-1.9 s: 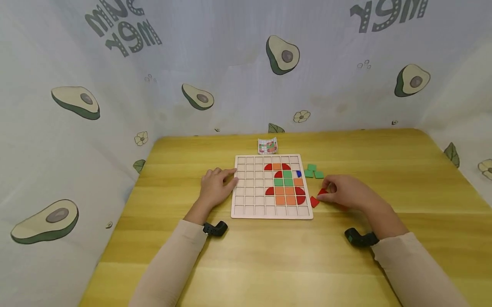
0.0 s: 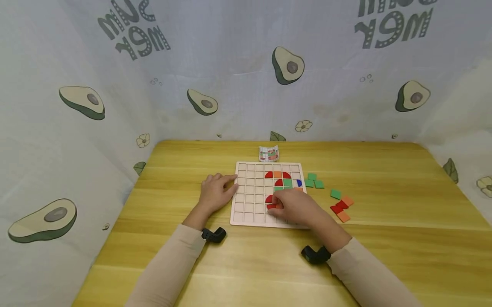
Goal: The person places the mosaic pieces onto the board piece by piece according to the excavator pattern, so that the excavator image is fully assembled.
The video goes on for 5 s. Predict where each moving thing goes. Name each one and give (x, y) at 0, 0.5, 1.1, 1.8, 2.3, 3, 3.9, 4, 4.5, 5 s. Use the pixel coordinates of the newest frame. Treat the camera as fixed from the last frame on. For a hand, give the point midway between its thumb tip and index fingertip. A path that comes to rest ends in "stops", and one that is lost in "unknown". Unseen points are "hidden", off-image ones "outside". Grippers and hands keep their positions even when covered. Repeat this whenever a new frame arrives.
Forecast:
green square tile: (319, 184) (319, 184) (319, 184) (319, 184) (320, 184) (318, 186) (282, 191) (279, 191) (269, 190) (269, 191)
right hand: (281, 213) (283, 214) (280, 211) (285, 207) (326, 187) (331, 189) (294, 193) (290, 194) (280, 192) (285, 189)

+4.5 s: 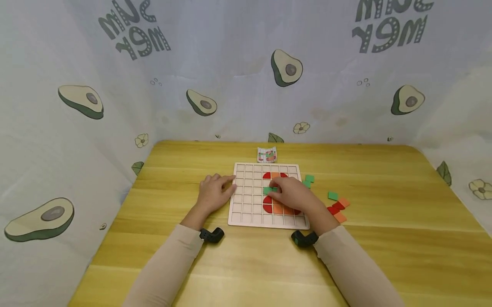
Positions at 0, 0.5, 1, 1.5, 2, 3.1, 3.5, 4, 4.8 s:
green square tile: (310, 178) (310, 178) (310, 177) (310, 178) (311, 178) (269, 185) stops
right hand: (278, 193) (283, 190) (314, 180) (323, 181) (324, 181) (282, 187) (280, 185) (279, 185) (316, 187)

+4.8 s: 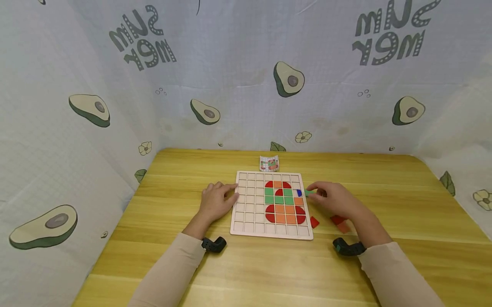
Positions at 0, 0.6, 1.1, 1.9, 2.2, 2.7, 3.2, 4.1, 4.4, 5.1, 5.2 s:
orange square tile: (347, 211) (347, 211) (346, 209) (304, 195) (281, 196) (265, 195) (260, 191) stops
right hand: (318, 196) (358, 216) (358, 214) (317, 200) (294, 200) (275, 197) (270, 193) (297, 189) (317, 192) (322, 195) (320, 194)

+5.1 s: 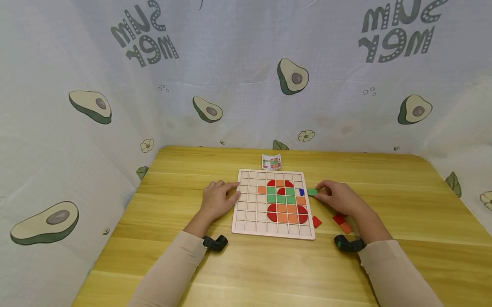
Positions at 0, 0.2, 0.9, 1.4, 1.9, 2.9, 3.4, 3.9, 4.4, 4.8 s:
green square tile: (312, 192) (311, 191) (273, 192) (256, 191) (252, 189) stops
red quarter-circle tile: (317, 222) (317, 222) (317, 222) (317, 222) (317, 222) (317, 222) (317, 221) (317, 224) (318, 218) (298, 206)
right hand: (325, 194) (323, 194) (285, 194) (267, 193) (263, 190) (309, 198) (327, 223) (326, 227) (330, 222) (309, 211)

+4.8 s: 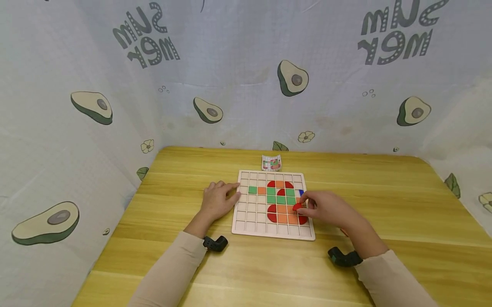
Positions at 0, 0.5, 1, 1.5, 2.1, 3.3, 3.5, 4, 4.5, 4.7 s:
red quarter-circle tile: (298, 206) (261, 197) (245, 190) stops
green square tile: (337, 205) (337, 205) (337, 205) (337, 205) (337, 205) (337, 205) (337, 206) (332, 204) (307, 200) (288, 200)
right hand: (309, 212) (272, 201) (255, 193) (253, 191) (263, 189) (349, 206) (350, 208) (345, 208) (320, 204) (302, 205)

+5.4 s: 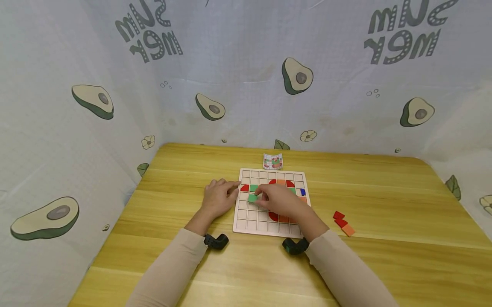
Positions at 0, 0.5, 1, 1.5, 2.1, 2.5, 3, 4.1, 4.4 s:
orange square tile: (348, 230) (348, 230) (348, 230) (348, 229) (349, 229) (349, 228) (348, 228) (288, 213) (270, 210)
right hand: (264, 202) (255, 198) (259, 197) (293, 201) (332, 216) (354, 231) (360, 234) (300, 219) (281, 217)

